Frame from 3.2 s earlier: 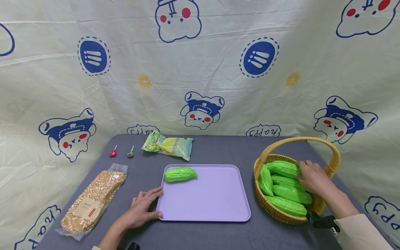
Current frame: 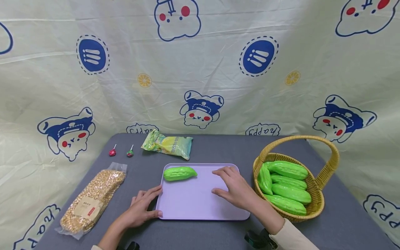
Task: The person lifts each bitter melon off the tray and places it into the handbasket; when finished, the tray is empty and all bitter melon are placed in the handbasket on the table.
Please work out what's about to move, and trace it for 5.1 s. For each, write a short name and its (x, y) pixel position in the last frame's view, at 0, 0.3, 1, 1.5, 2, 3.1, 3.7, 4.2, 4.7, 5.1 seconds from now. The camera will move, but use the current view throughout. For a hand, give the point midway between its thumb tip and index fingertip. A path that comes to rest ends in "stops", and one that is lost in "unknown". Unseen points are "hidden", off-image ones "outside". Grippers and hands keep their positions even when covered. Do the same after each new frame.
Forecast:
green bitter melon: (180, 174) (180, 174) (180, 174) (180, 174) (180, 174) (180, 174) (185, 173) (195, 174) (211, 178) (227, 180)
right hand: (219, 180) (211, 180) (199, 175) (194, 173) (192, 171) (190, 171) (196, 170) (208, 172) (224, 177) (239, 178)

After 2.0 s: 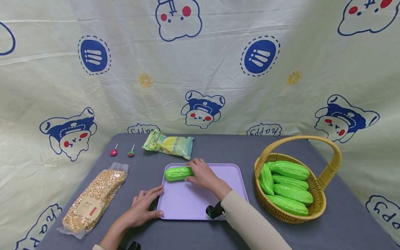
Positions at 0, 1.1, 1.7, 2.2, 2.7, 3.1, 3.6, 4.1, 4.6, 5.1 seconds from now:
green bitter melon: (181, 174) (181, 174) (186, 173) (196, 174) (213, 179) (228, 180) (252, 181) (275, 179) (288, 179) (290, 179)
right hand: (193, 171) (192, 171) (198, 170) (209, 172) (225, 178) (241, 179) (265, 180) (287, 180) (299, 180) (301, 180)

